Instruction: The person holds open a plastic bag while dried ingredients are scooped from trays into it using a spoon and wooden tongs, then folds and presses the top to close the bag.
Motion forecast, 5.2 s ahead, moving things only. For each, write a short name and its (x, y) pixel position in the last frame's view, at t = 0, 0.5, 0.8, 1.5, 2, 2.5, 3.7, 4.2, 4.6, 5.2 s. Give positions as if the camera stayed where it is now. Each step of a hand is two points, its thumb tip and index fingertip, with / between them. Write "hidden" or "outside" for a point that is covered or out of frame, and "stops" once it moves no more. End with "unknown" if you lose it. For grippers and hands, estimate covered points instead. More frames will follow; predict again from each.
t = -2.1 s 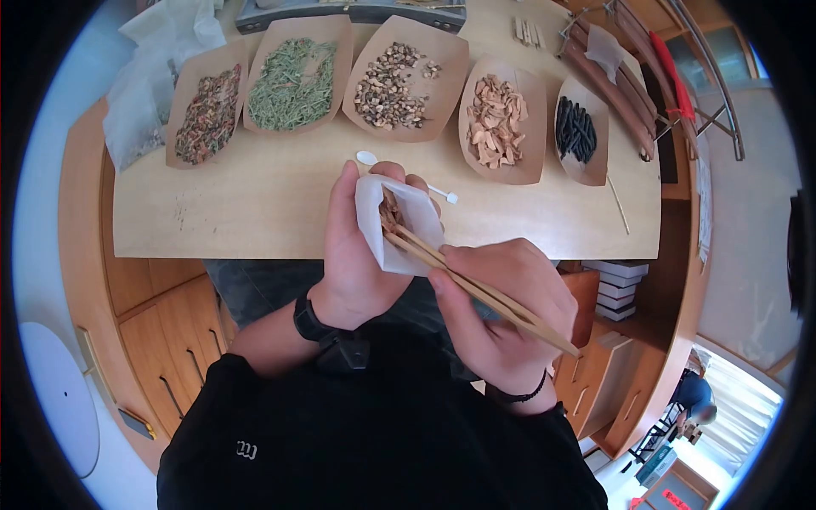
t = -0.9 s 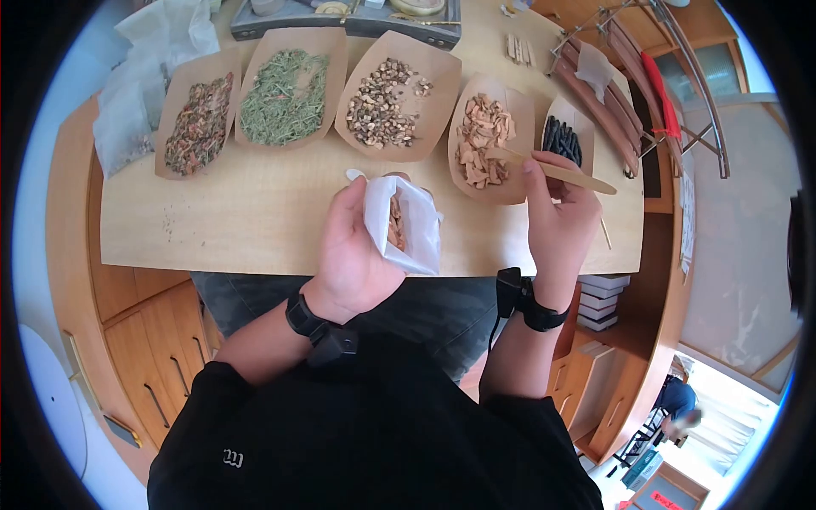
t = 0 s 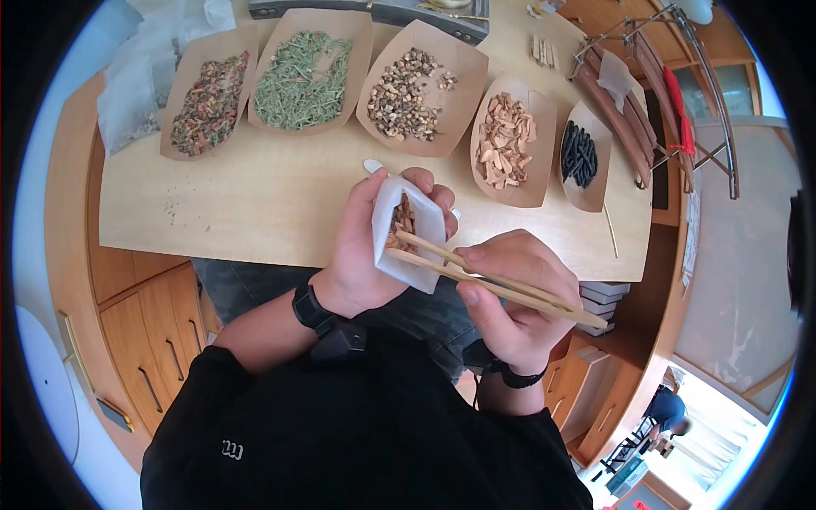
wooden tongs: (497, 283) (512, 291) (495, 297) (515, 312) (584, 282) (655, 201) (662, 195) (667, 195) (678, 227) (387, 301)
small white sachet bag: (408, 232) (417, 231) (417, 228) (416, 238) (505, 226) (646, 162) (648, 155) (649, 158) (664, 194) (314, 268)
left hand: (376, 161)/(427, 189) (377, 165)/(426, 188) (380, 164)/(424, 185) (406, 183)/(442, 200) (482, 193)/(508, 190) (416, 243)/(452, 211) (414, 266)/(437, 248) (424, 266)/(446, 248) (419, 266)/(442, 246) (285, 305)/(282, 238)
right hand: (460, 279)/(474, 254) (467, 280)/(483, 259) (447, 284)/(463, 264) (505, 307)/(519, 276) (564, 258)/(565, 252) (664, 175)/(658, 172) (657, 175)/(657, 167) (659, 177)/(652, 181) (665, 215)/(660, 205) (335, 289)/(349, 278)

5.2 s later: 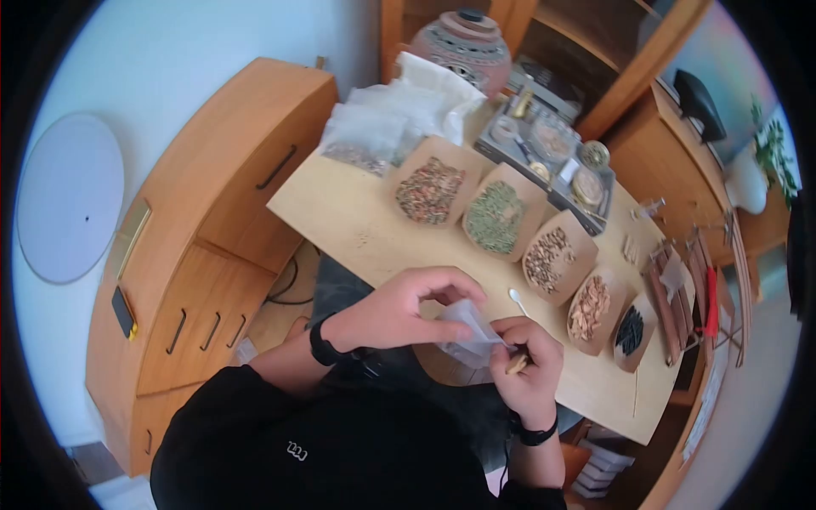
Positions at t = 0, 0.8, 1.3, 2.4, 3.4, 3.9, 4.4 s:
wooden tongs: (518, 363) (607, 377) (621, 410) (639, 369) (587, 401) (602, 419) (592, 419)
small white sachet bag: (469, 334) (345, 151) stops
clear plastic zip bag: hidden hidden hidden (666, 302) (547, 345) (565, 355) (583, 355)
left hand: (466, 341)/(482, 305) (335, 138)/(336, 123) (337, 140)/(337, 109) (434, 311)/(453, 268) (516, 287)/(525, 309) (540, 303)/(536, 315) (566, 373)/(587, 299)
right hand: (491, 347)/(502, 344) (577, 350)/(578, 345) (612, 389)/(613, 386) (638, 353)/(654, 337) (558, 387)/(567, 381) (572, 397)/(583, 399) (577, 402)/(595, 398)

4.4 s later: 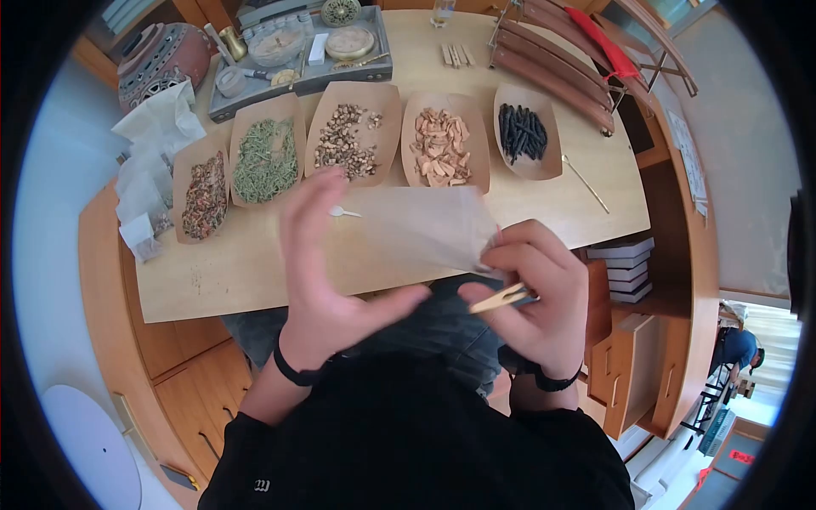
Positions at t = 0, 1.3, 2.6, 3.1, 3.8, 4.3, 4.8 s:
wooden tongs: (502, 298) (621, 219) (575, 135) (577, 232) (588, 291) (590, 174) (567, 139)
clear plastic zip bag: (418, 229) (446, 307) (503, 234) (508, 259) (527, 283) (509, 294) (505, 274)
left hand: (411, 268)/(337, 174) (480, 337)/(474, 262) (513, 274)/(536, 232) (527, 290)/(529, 224) (544, 316)/(543, 226) (522, 336)/(530, 259) (516, 319)/(524, 252)
right hand: (459, 291)/(486, 267) (638, 190)/(602, 190) (565, 134)/(575, 123) (605, 243)/(603, 221) (597, 307)/(617, 295) (576, 170)/(586, 158) (550, 132)/(556, 129)

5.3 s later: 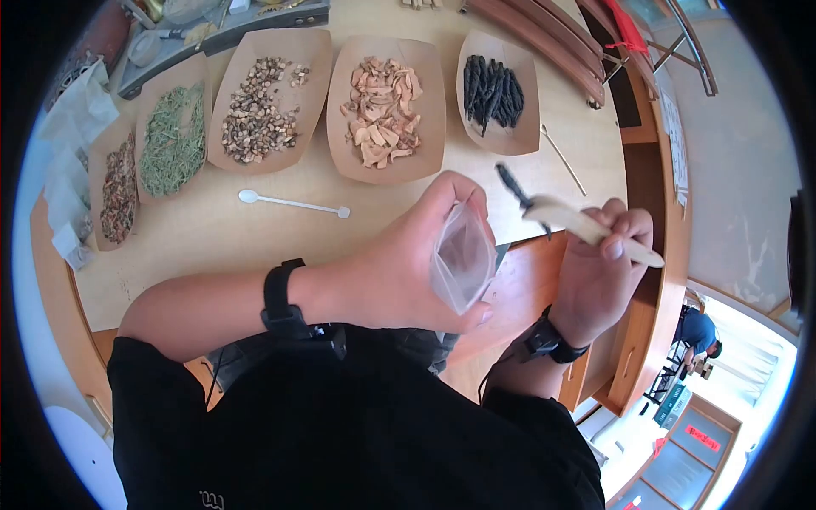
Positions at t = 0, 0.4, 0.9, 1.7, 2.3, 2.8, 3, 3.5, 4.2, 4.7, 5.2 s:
wooden tongs: (592, 229) (635, 318) (667, 190) (552, 91) (594, 251) (615, 299) (620, 212) (528, 93) (580, 197) (523, 296) (604, 163)
clear plastic zip bag: (463, 258) (486, 304) (475, 304) (451, 269) (466, 259) (471, 320) (463, 314) (447, 291) (452, 249) (456, 290) (448, 300)
black dried herb stick: (523, 198) (526, 307) hidden hidden hidden hidden hidden hidden hidden hidden hidden
black dried herb stick: hidden hidden hidden hidden hidden hidden hidden hidden (534, 147) (441, 270) hidden
left hand: (483, 319)/(484, 219) (478, 317)/(514, 234) (487, 356)/(508, 253) (462, 322)/(475, 243) (488, 316)/(494, 198) (486, 353)/(523, 242) (477, 361)/(505, 263) (456, 338)/(476, 271) (480, 316)/(485, 208) (485, 333)/(493, 212) (464, 345)/(481, 259)
right hand: (622, 242)/(626, 227) (630, 326)/(669, 286) (666, 179)/(672, 179) (532, 75)/(542, 70) (638, 275)/(635, 249) (648, 333)/(646, 299) (623, 208)/(628, 203) (507, 89)/(514, 79) (599, 210)/(596, 193) (548, 319)/(557, 295) (601, 154)/(606, 147)

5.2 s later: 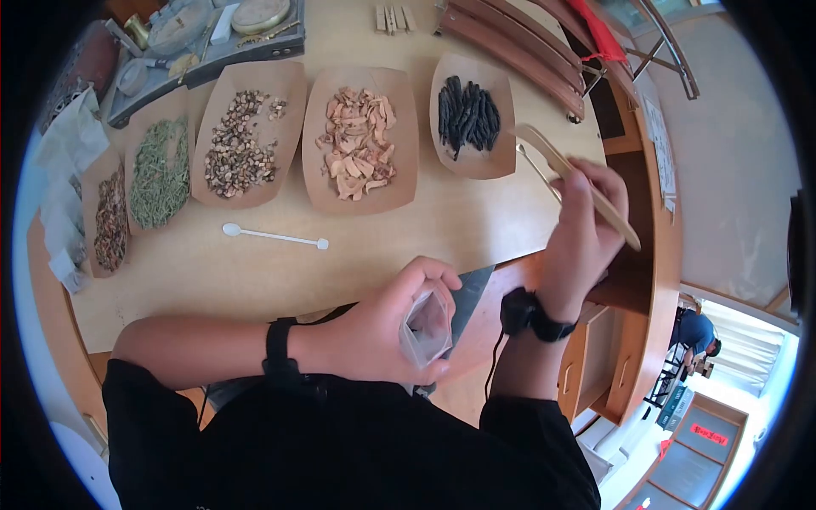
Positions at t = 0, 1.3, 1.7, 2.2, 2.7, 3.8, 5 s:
wooden tongs: (580, 182) (574, 288) (554, 314) (526, 123) (515, 106) (552, 268) (564, 179)
clear plastic zip bag: (426, 328) (418, 290) (426, 328) (421, 320) (421, 311) (418, 328) (421, 294)
left hand: (444, 370)/(457, 286) (441, 347)/(457, 242) (436, 381)/(469, 282) (434, 365)/(460, 286) (433, 359)/(458, 279) (437, 380)/(459, 267) (437, 342)/(452, 254)
right hand: (576, 173)/(582, 165) (594, 331)/(612, 298) (551, 330)/(562, 295) (501, 113)/(507, 101) (497, 95)/(504, 86) (569, 277)/(572, 254) (578, 189)/(587, 170)

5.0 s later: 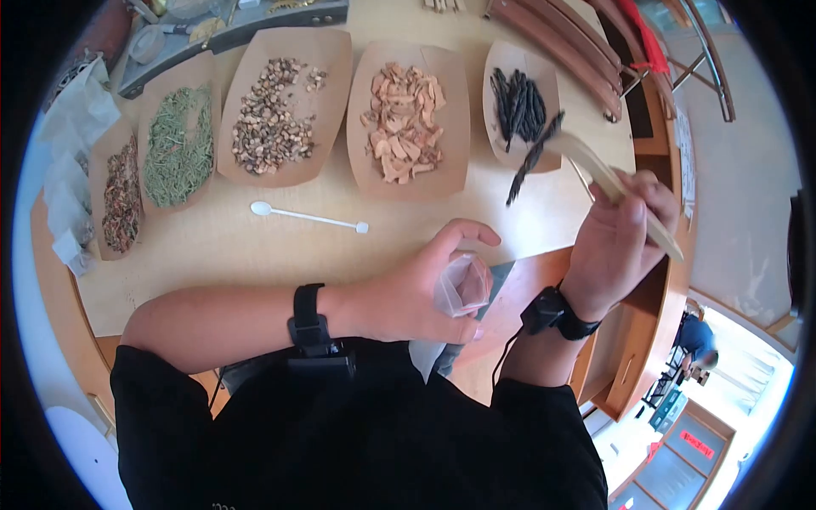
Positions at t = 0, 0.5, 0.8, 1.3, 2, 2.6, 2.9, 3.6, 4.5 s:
wooden tongs: (617, 189) (573, 296) (610, 176) (565, 112) (608, 207) (544, 313) (595, 269) (566, 126) (534, 299)
clear plastic zip bag: (463, 286) (462, 297) (463, 306) (465, 302) (458, 289) (468, 307) (467, 311) (461, 324) (452, 281)
left hand: (477, 336)/(494, 246) (476, 343)/(504, 248) (470, 347)/(505, 264) (469, 346)/(503, 267) (477, 336)/(498, 226) (498, 349)/(508, 222) (487, 351)/(503, 230) (463, 358)/(501, 281) (474, 323)/(476, 205)
right hand: (631, 201)/(638, 184) (558, 307)/(571, 280) (596, 157)/(600, 150) (544, 98)/(551, 90) (624, 206)/(623, 191) (566, 336)/(565, 304) (617, 288)/(613, 265) (547, 110)/(549, 100) (543, 304)/(551, 276)

